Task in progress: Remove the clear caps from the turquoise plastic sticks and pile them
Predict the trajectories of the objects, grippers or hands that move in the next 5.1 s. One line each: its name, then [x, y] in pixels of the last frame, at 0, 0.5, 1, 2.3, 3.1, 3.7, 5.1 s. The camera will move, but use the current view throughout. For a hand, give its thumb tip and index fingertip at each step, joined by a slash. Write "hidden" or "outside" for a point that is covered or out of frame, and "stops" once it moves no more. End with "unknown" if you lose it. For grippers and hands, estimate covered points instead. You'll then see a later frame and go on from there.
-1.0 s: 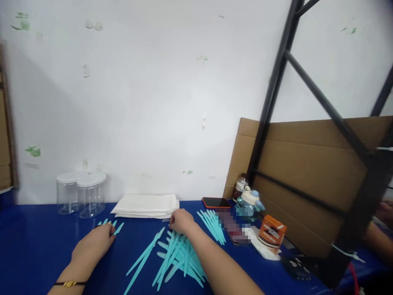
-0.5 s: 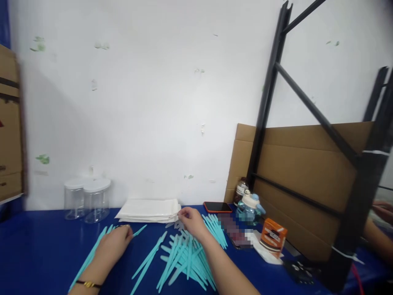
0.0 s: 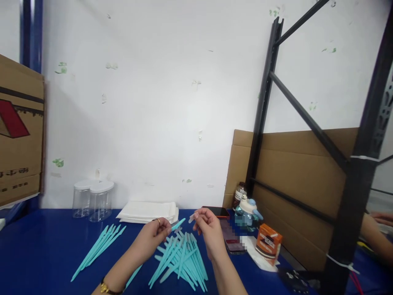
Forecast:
turquoise plastic stick: [167, 232] [170, 257] hidden hidden hidden hidden hidden
turquoise plastic stick: hidden hidden hidden [136, 230] [161, 242] [164, 242] [177, 237]
clear plastic cap: [192, 218] [182, 242] hidden hidden hidden hidden hidden
left hand: [172, 229]/[170, 232] [176, 250]/[172, 255] [119, 240]/[121, 235] [137, 230]/[133, 237] [162, 241]/[160, 247] [166, 244]/[163, 248] [156, 240]/[154, 236]
right hand: [196, 213]/[195, 215] [184, 237]/[186, 238] [192, 237]/[192, 238] [181, 213]/[180, 213] [181, 221]/[182, 222] [186, 221]/[186, 224] [178, 220]/[176, 223]

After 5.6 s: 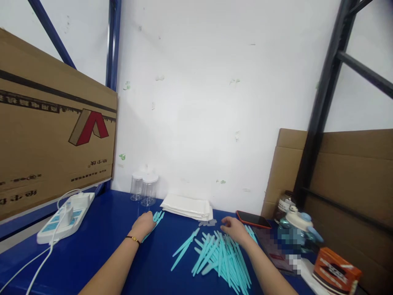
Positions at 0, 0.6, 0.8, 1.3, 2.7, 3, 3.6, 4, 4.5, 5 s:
turquoise plastic stick: hidden hidden hidden [194, 226] [208, 231] hidden hidden hidden hidden hidden
turquoise plastic stick: hidden hidden hidden hidden hidden hidden hidden [167, 220] [190, 222] [197, 231]
clear plastic cap: hidden hidden hidden hidden hidden hidden hidden hidden [216, 220] [208, 221]
left hand: [155, 224]/[153, 221] [172, 232]/[167, 231] [168, 231]/[165, 233] [198, 222]/[195, 230] [195, 220]/[195, 228] [175, 235]/[168, 229] [166, 231]/[166, 231] [168, 217]/[167, 223] [193, 220]/[197, 225] [200, 232]/[202, 237]
right hand: [223, 228]/[222, 224] [213, 227]/[212, 227] [214, 225]/[213, 224] [222, 227]/[221, 224] [217, 217]/[218, 216] [218, 231]/[218, 227] [215, 223]/[213, 223] [216, 227]/[215, 225] [219, 213]/[217, 214] [212, 216]/[210, 217]

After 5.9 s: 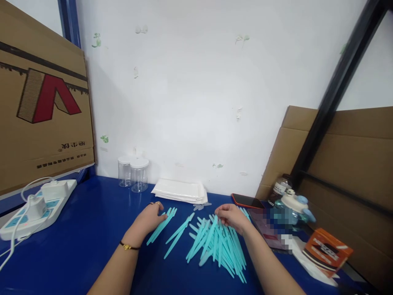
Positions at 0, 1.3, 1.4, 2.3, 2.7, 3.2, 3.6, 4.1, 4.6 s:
turquoise plastic stick: hidden [204, 223] [205, 225] [214, 235] hidden hidden hidden hidden hidden
turquoise plastic stick: hidden hidden hidden hidden [166, 214] [166, 209] [180, 215] [186, 220] [189, 222]
clear plastic cap: hidden hidden hidden hidden hidden hidden [198, 201] [203, 208] [201, 214]
left hand: [168, 215]/[164, 212] [206, 223]/[204, 231] [206, 226]/[204, 234] [193, 223]/[190, 218] [165, 216]/[162, 217] [163, 211]/[162, 214] [180, 217]/[177, 218] [188, 222]/[184, 224] [190, 227]/[187, 228]
right hand: [216, 213]/[216, 215] [228, 207]/[227, 206] [226, 210]/[225, 209] [222, 213]/[223, 214] [210, 209]/[207, 208] [204, 214]/[200, 211] [202, 198]/[200, 197] [209, 204]/[205, 202] [205, 210]/[202, 209]

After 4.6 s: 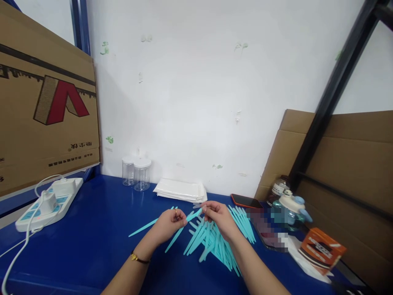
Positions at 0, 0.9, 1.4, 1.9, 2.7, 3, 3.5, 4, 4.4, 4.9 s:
turquoise plastic stick: hidden hidden [176, 212] [187, 225] hidden hidden hidden hidden hidden hidden
left hand: [190, 222]/[187, 224] [164, 217]/[164, 218] [176, 214]/[174, 217] [186, 226]/[185, 229] [157, 221]/[158, 216] [171, 219]/[171, 220] [168, 221]/[167, 223] [187, 221]/[180, 215] [174, 215]/[174, 214] [172, 216]/[171, 216]
right hand: [204, 207]/[201, 206] [199, 212]/[195, 209] [204, 206]/[203, 204] [209, 214]/[207, 216] [226, 208]/[225, 205] [209, 207]/[206, 206] [199, 208]/[197, 208] [217, 213]/[212, 213] [238, 211]/[234, 208] [207, 205]/[206, 206]

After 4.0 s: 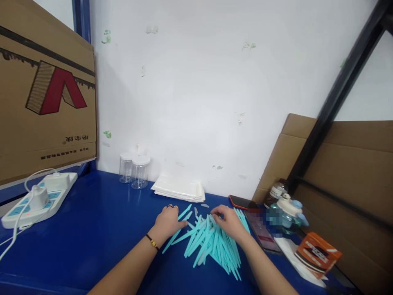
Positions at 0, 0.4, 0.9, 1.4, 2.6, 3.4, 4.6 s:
turquoise plastic stick: hidden [174, 212] [172, 214] [170, 209] [171, 220] [201, 223] hidden
left hand: [185, 222]/[178, 215] [172, 215]/[172, 214] [171, 216]/[169, 216] [170, 209]/[167, 211] [170, 227]/[166, 225] [205, 226]/[200, 226] [192, 206]/[189, 208]
right hand: [217, 215]/[212, 214] [237, 213]/[233, 210] [206, 206]/[204, 207] [211, 199]/[209, 199] [221, 207]/[217, 205] [210, 213]/[211, 213] [208, 203]/[211, 203]

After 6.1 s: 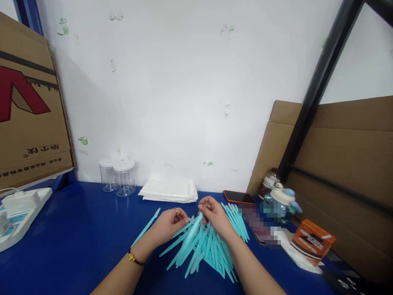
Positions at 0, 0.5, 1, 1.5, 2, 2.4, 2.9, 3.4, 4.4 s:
large pile of turquoise sticks: [203, 247] [203, 247] [203, 247] [184, 249] [102, 239] [89, 232] [91, 229] stops
small bunch of turquoise sticks: [236, 221] [236, 221] [236, 221] [236, 221] [236, 221] [236, 221] [227, 211] [216, 214] [199, 217]
turquoise plastic stick: [146, 228] [158, 224] hidden hidden hidden hidden hidden hidden hidden
left hand: [188, 217]/[186, 221] [159, 223]/[159, 221] [198, 232]/[185, 215] [189, 222]/[181, 213] [110, 208]/[112, 203] [95, 201]/[99, 196] [90, 199]/[94, 196] [152, 204]/[153, 195] [206, 217]/[205, 219]
right hand: [200, 205]/[201, 205] [222, 206]/[219, 207] [207, 238]/[213, 220] [181, 245]/[185, 220] [97, 231]/[113, 208] [90, 224]/[107, 205] [229, 217]/[235, 206] [224, 224]/[220, 215] [205, 206]/[201, 218]

